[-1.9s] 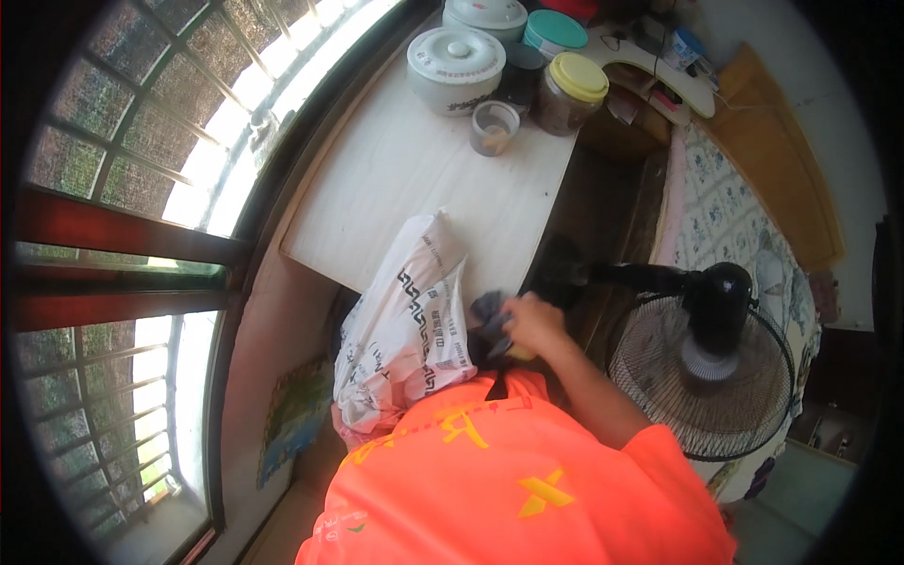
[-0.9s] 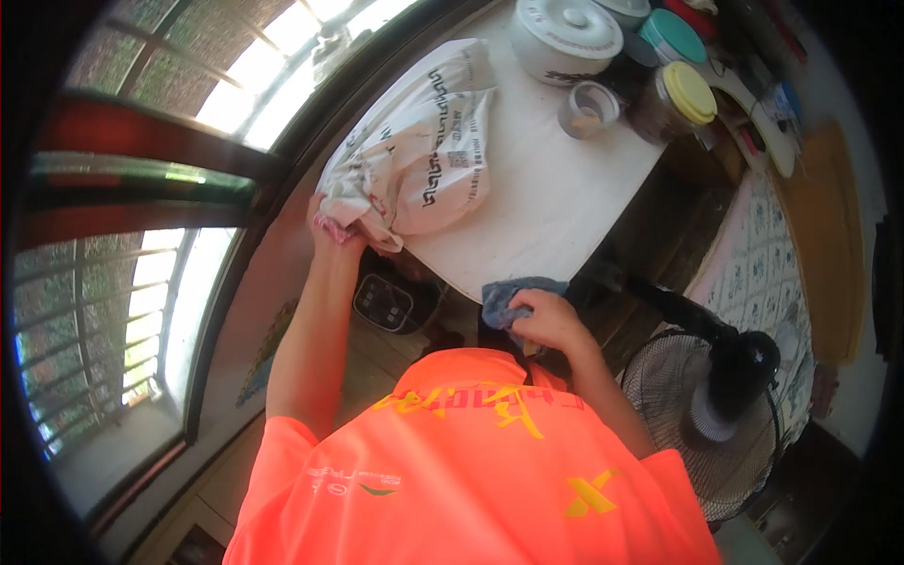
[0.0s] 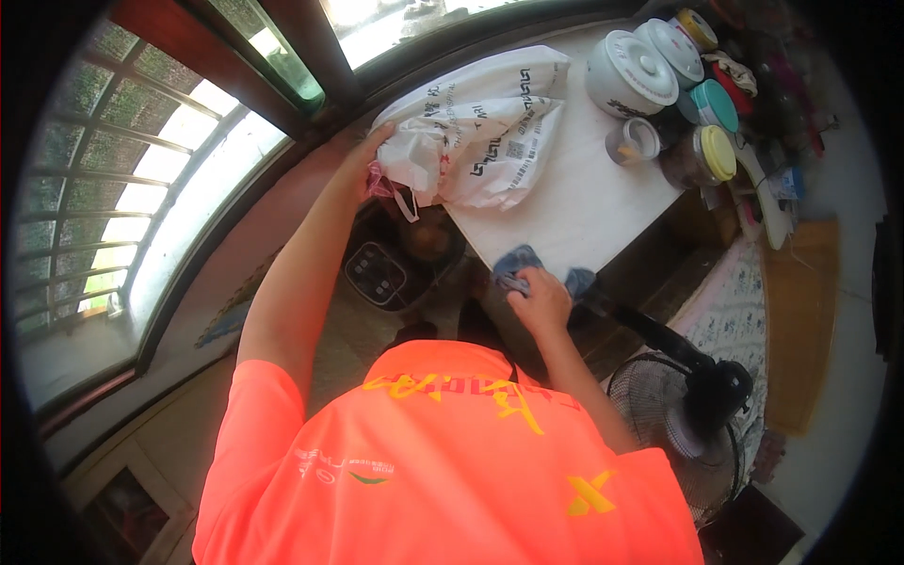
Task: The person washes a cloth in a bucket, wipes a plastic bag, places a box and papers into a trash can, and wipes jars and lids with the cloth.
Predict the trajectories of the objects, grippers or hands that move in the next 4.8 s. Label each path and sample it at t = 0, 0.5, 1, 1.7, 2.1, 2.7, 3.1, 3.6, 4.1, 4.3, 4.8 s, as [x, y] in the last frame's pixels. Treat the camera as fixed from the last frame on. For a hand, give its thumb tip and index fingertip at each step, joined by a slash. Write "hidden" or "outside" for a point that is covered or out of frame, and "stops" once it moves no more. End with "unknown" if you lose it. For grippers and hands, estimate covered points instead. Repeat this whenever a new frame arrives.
blue-grey cloth with yellow trim: [525, 268] [452, 199] [544, 272] [583, 198] [619, 184] [585, 197] [578, 200] [565, 211] [635, 156] [613, 74] [574, 75]
pink plastic string: [377, 179] [388, 185] [377, 187] [377, 195] [351, 217] [541, 140] [595, 39] [571, 88] [506, 87] stops
left hand: [393, 122]/[409, 137] [402, 128]/[410, 137] [391, 127]/[403, 138] [387, 140]/[395, 139] [353, 162]/[375, 161] [564, 126]/[612, 108] unknown
right hand: [513, 292]/[519, 277] [453, 211]/[458, 192] [531, 290]/[540, 276] [582, 213]/[593, 197] [625, 196]/[633, 188] [588, 213]/[600, 206] [585, 216]/[598, 207] [579, 224]/[595, 212] [690, 123]/[680, 113] [658, 63]/[657, 54] [606, 45]/[600, 33]

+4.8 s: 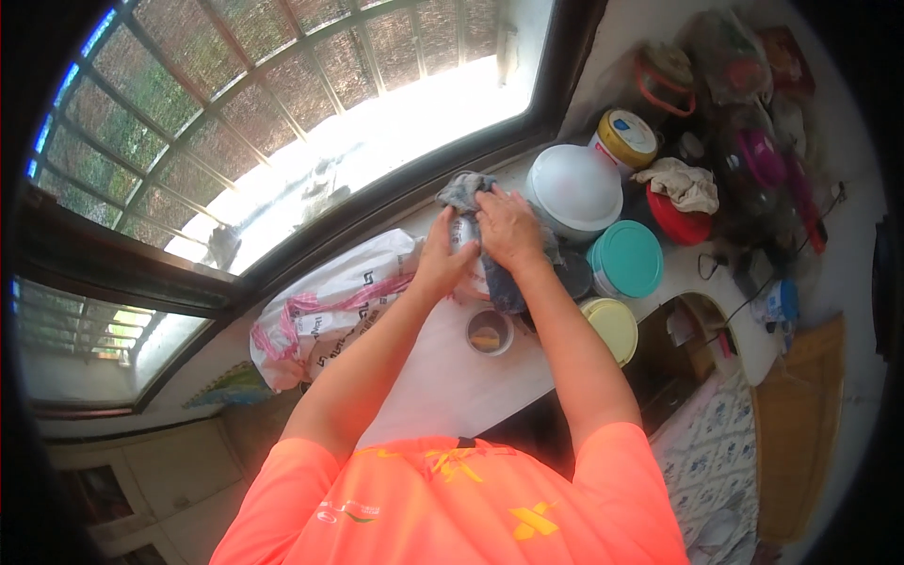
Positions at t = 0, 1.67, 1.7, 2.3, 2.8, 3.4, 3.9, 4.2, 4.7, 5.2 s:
blue-grey cloth with yellow trim: [483, 233] [440, 208] [439, 208] [476, 240] [497, 265] [497, 265] [497, 265] [497, 265] [497, 265] [497, 301]
left hand: [474, 245]/[449, 208] [408, 220]/[427, 203] [408, 220]/[428, 204] [408, 277]/[414, 262] [445, 340]/[455, 330] [443, 343]/[452, 335] [442, 343]/[451, 337] [443, 347]/[450, 338] [447, 326]/[448, 310] [424, 242]/[422, 227]
right hand: [482, 213]/[480, 196] [461, 254]/[475, 239] [461, 253]/[475, 239] [488, 306]/[505, 293] [546, 476]/[565, 475] [541, 512]/[565, 507] [546, 527]/[574, 519] [547, 533]/[571, 522] [491, 356]/[504, 325] [539, 291]/[534, 284]

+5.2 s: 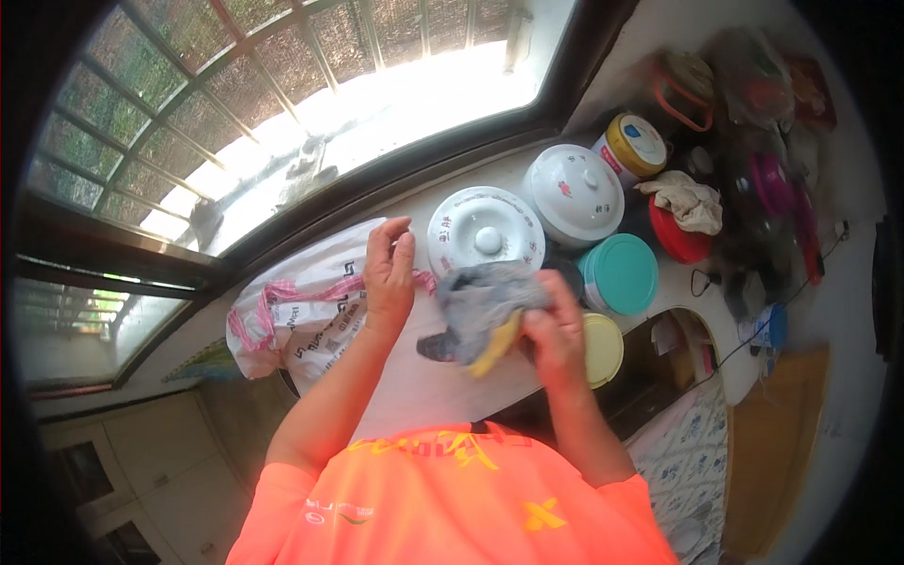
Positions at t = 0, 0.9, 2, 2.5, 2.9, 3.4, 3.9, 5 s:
blue-grey cloth with yellow trim: [484, 311] [509, 247] [498, 179] [532, 256] [459, 236] [464, 263] [525, 262] [610, 276]
left hand: [413, 239]/[412, 221] [500, 292]/[480, 213] [503, 289]/[435, 220] [479, 275]/[431, 219] [453, 284]/[439, 240] [434, 280]/[438, 249] [446, 223]/[436, 203] [509, 252]/[484, 181]
right hand: [530, 309]/[525, 301] [524, 262]/[523, 227] [499, 205]/[496, 182] [521, 265]/[526, 252] [447, 258]/[450, 219] [485, 298]/[465, 280] [544, 261]/[551, 242] [636, 288]/[634, 265]

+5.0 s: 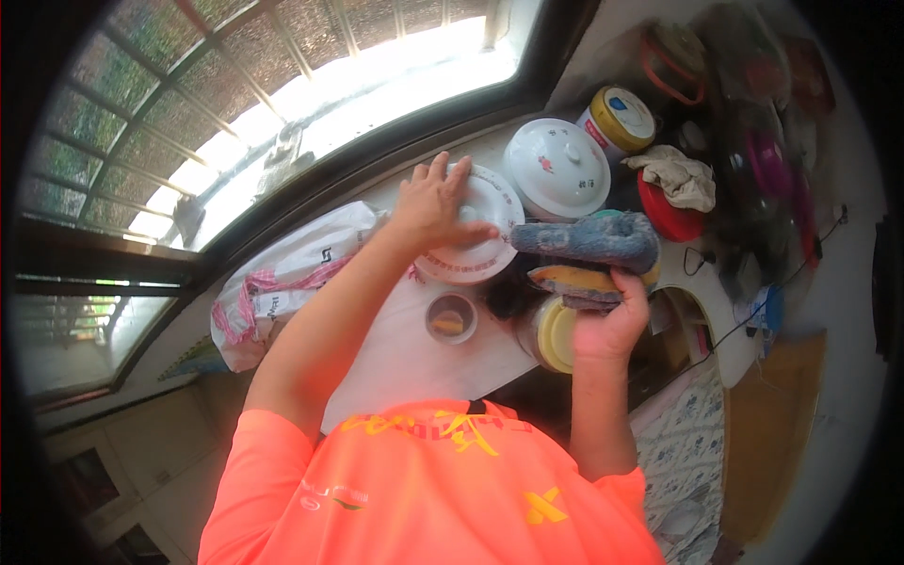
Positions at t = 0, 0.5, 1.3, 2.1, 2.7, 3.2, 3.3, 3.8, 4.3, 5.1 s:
blue-grey cloth with yellow trim: [593, 254] [622, 238] [568, 245] [480, 295] [496, 217] [404, 317] [403, 334] [447, 337] [466, 341] [492, 302]
left hand: [487, 231]/[460, 160] [458, 199]/[460, 191] [297, 196]/[305, 214] [450, 285]/[455, 263] [453, 235]/[446, 186] [451, 227]/[434, 169] [476, 249]/[457, 172] [469, 231]/[469, 208] [400, 189]/[400, 191] [426, 181]/[445, 194]
right hand: [620, 268]/[617, 243] [645, 246]/[648, 220] [596, 251]/[608, 223] [477, 306]/[474, 289] [502, 248]/[505, 232] [423, 333]/[428, 311] [421, 348]/[424, 325] [449, 361]/[450, 336] [470, 365]/[468, 331] [492, 304]/[494, 294]

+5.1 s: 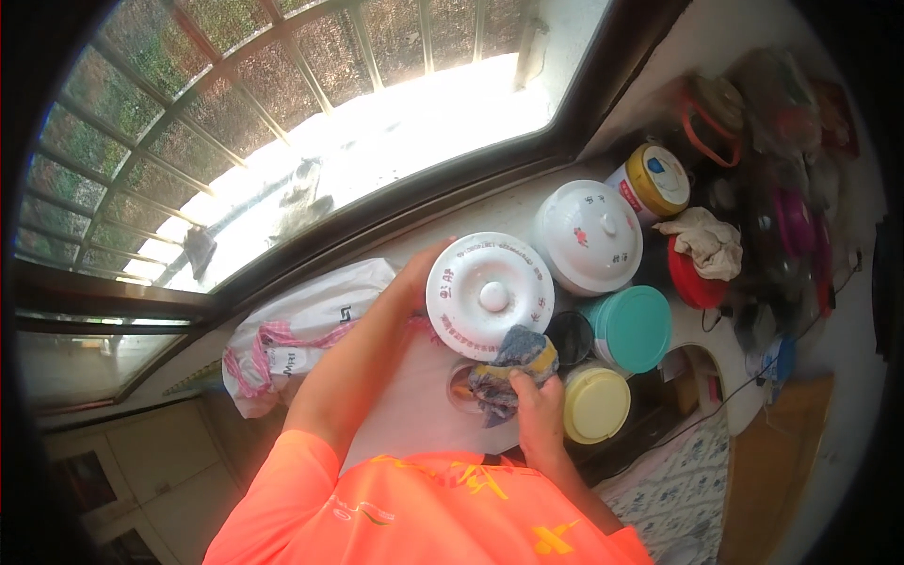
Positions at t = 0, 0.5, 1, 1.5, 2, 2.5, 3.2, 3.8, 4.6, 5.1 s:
blue-grey cloth with yellow trim: [514, 370] [520, 368] [529, 379] [476, 411] [452, 446] [448, 458] [468, 405] [436, 409] [446, 389] [442, 418]
white ceramic lidded pot with lettered rim: [490, 297] [477, 306] [477, 314] [390, 364] [382, 424] [384, 437] [373, 436] [376, 446] [401, 448] [389, 449]
left hand: [452, 236]/[470, 250] [424, 263]/[440, 264] [411, 266]/[437, 259] [329, 340]/[348, 321] [331, 415]/[349, 396] [306, 416]/[346, 401] [335, 430]/[326, 394] [351, 432]/[330, 397] [391, 421]/[397, 364] [379, 419]/[372, 374]
right hand: [515, 373]/[517, 361] [524, 369]/[519, 357] [531, 384]/[531, 363] [473, 438]/[468, 421] [456, 469]/[444, 450] [454, 475]/[445, 456] [468, 425]/[466, 409] [444, 436]/[425, 431] [458, 407]/[433, 408] [432, 443]/[424, 426]

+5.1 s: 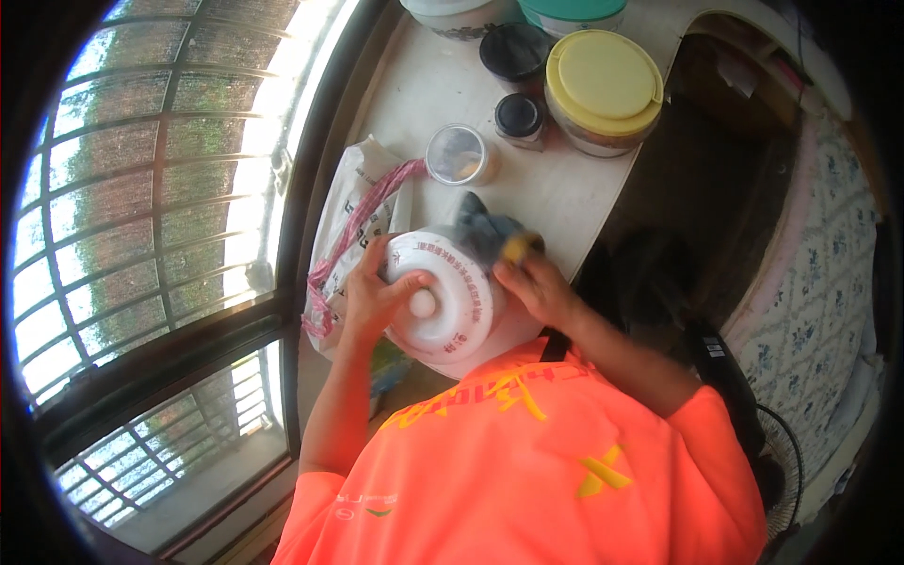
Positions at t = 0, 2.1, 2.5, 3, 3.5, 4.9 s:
blue-grey cloth with yellow trim: [492, 236] [547, 234] [555, 200] [433, 126] [507, 82] outside
white ceramic lidded pot with lettered rim: [438, 297] [361, 259] stops
small clear plastic jar: [459, 155] [459, 155] [445, 151] [453, 212] [476, 176] [321, 279]
left hand: [429, 278]/[399, 240] [465, 195]/[427, 126] [452, 188]/[418, 124] [467, 266]/[403, 143] [520, 243]/[370, 130] [352, 300]/[284, 270]
right hand: [494, 268]/[488, 259] [552, 269]/[544, 255] [558, 226]/[547, 203] [479, 121]/[437, 131] [561, 107]/[512, 90] [439, 19]/[442, 11]

